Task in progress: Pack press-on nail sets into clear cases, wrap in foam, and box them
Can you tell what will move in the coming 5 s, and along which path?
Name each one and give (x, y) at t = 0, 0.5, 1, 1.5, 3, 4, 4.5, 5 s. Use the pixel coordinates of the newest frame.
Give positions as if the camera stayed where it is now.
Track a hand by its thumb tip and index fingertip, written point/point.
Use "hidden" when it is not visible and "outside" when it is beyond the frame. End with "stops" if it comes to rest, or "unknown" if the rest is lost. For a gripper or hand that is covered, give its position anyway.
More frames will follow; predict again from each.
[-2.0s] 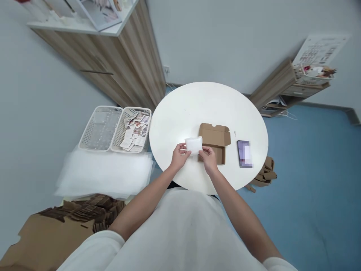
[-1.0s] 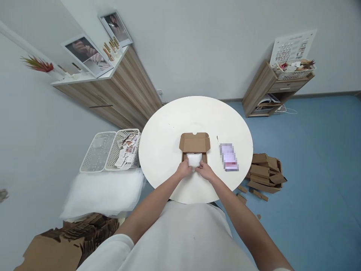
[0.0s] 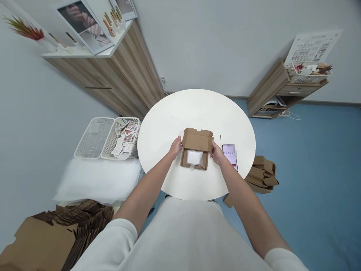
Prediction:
brown cardboard mailer box: (196, 153) (197, 155) (197, 162) (196, 167) (194, 162) (194, 161) (193, 161) (192, 167)
left hand: (179, 136)/(182, 138) (172, 143)/(185, 144) (177, 152)/(186, 154) (185, 174)/(185, 167) (184, 165)/(181, 156) (181, 159)/(182, 157) (182, 163)/(182, 159) (181, 176)/(180, 168)
right hand: (213, 141)/(206, 144) (215, 148)/(209, 146) (217, 156)/(209, 155) (209, 176)/(210, 168) (210, 165)/(208, 159) (210, 162)/(207, 158) (208, 165)/(207, 160) (207, 180)/(207, 171)

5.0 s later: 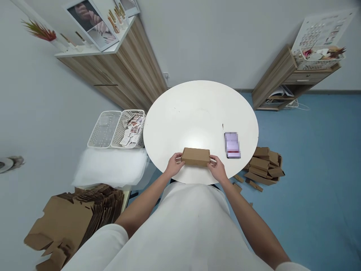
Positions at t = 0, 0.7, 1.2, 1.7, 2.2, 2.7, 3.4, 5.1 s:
brown cardboard mailer box: (196, 157) (203, 170) (219, 180) (251, 184) (274, 146) stops
left hand: (184, 162)/(183, 155) (190, 172)/(186, 161) (215, 180)/(210, 169) (292, 187)/(279, 172) (284, 196)/(275, 183) (223, 174)/(220, 169) (204, 170)/(202, 167) (131, 131)/(137, 132)
right hand: (209, 165)/(209, 157) (203, 176)/(210, 167) (231, 186)/(239, 180) unknown

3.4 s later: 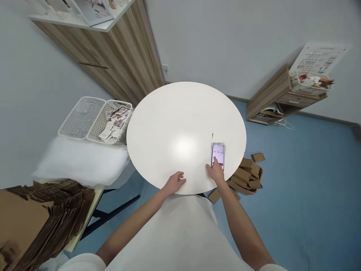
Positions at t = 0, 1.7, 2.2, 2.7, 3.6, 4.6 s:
card of purple press-on nails: hidden (121, 125) (121, 126) (115, 130) (133, 158) (147, 161)
left hand: (185, 179)/(184, 175) (113, 124)/(120, 127) (114, 125)/(121, 127) (107, 129)/(112, 131) (130, 149)/(135, 142) (141, 159)/(145, 154)
right hand: (208, 165)/(214, 158) (121, 130)/(123, 124) (123, 130)/(125, 126) (114, 134)/(119, 126) (139, 154)/(142, 154) (155, 161)/(157, 156)

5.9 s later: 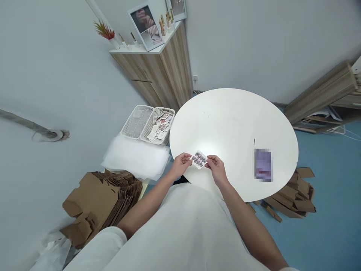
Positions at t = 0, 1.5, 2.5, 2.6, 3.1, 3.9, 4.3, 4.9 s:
card of purple press-on nails: (199, 160) (181, 154) (178, 146) (178, 145) (179, 144) (179, 139) stops
left hand: (193, 161)/(192, 158) (180, 162)/(179, 148) (177, 153)/(177, 143) (177, 153)/(177, 143) (174, 156)/(178, 148) (175, 151)/(177, 143) (174, 152)/(175, 143) (174, 160)/(176, 156)
right hand: (208, 159)/(207, 159) (184, 161)/(188, 154) (177, 152)/(182, 147) (178, 153)/(183, 146) (180, 158)/(181, 150) (178, 152)/(181, 145) (179, 153)/(181, 145) (183, 170)/(185, 161)

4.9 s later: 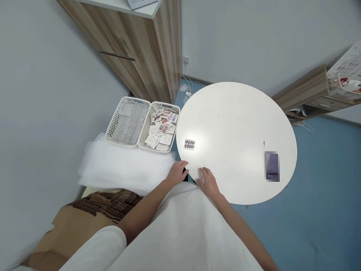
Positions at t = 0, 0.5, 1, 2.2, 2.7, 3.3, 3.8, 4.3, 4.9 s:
clear hinged plastic case: hidden hidden hidden hidden (128, 111) (124, 117) (142, 167) (195, 192) (243, 182)
left hand: (188, 171)/(189, 164) (196, 185)/(196, 178) (198, 204)/(196, 195) (133, 182)/(133, 171) (120, 119)/(121, 120) (115, 119)/(121, 119) (135, 169)/(133, 162) (190, 198)/(187, 186) (236, 188)/(232, 179)
right hand: (200, 180)/(200, 169) (208, 188)/(203, 179) (211, 198)/(205, 189) (151, 157)/(151, 150) (134, 113)/(132, 107) (129, 118)/(127, 113) (150, 165)/(149, 161) (201, 199)/(203, 187) (247, 189)/(247, 185)

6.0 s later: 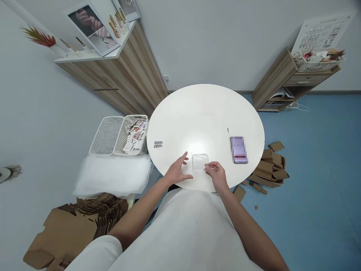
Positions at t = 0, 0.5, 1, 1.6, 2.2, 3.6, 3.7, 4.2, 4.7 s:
left hand: (193, 178)/(188, 154) (198, 176)/(197, 157) (197, 176)/(195, 155) (199, 176)/(197, 157) (199, 178)/(198, 158) (196, 173)/(194, 164) stops
right hand: (208, 166)/(209, 165) (207, 171)/(210, 163) (204, 175)/(205, 161) (204, 174)/(206, 161) (205, 175)/(207, 163) (209, 159)/(207, 156) (207, 164)/(208, 158) (204, 172)/(206, 163) (204, 173)/(209, 165)

